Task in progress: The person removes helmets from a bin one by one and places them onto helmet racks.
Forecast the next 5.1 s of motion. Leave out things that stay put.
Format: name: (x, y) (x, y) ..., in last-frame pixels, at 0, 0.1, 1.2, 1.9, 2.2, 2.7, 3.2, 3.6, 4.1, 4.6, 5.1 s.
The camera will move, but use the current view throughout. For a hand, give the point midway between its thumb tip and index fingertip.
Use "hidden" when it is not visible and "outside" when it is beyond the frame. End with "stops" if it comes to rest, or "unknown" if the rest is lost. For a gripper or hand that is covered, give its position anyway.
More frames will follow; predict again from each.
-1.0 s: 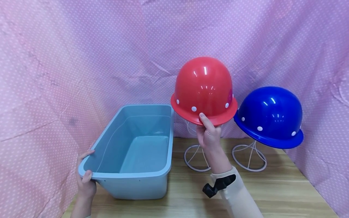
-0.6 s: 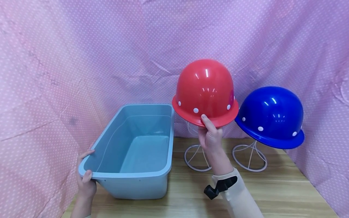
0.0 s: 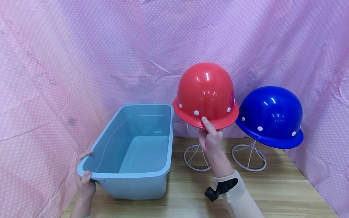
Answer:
red hard hat: (206, 96) (206, 97) (206, 102) (206, 105) (206, 106) (206, 108) (205, 110) (204, 114) stops
right hand: (209, 112) (210, 112) (210, 117) (208, 121) (208, 122) (208, 124) (208, 124) (207, 128) (209, 130) (215, 133) (207, 138)

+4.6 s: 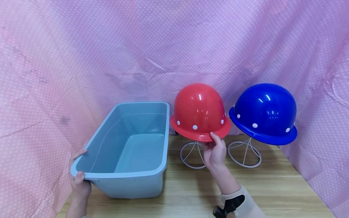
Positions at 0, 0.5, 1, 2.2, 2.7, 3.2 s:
right hand: (211, 131) (203, 136) (202, 137) (205, 135) (199, 138) (203, 137)

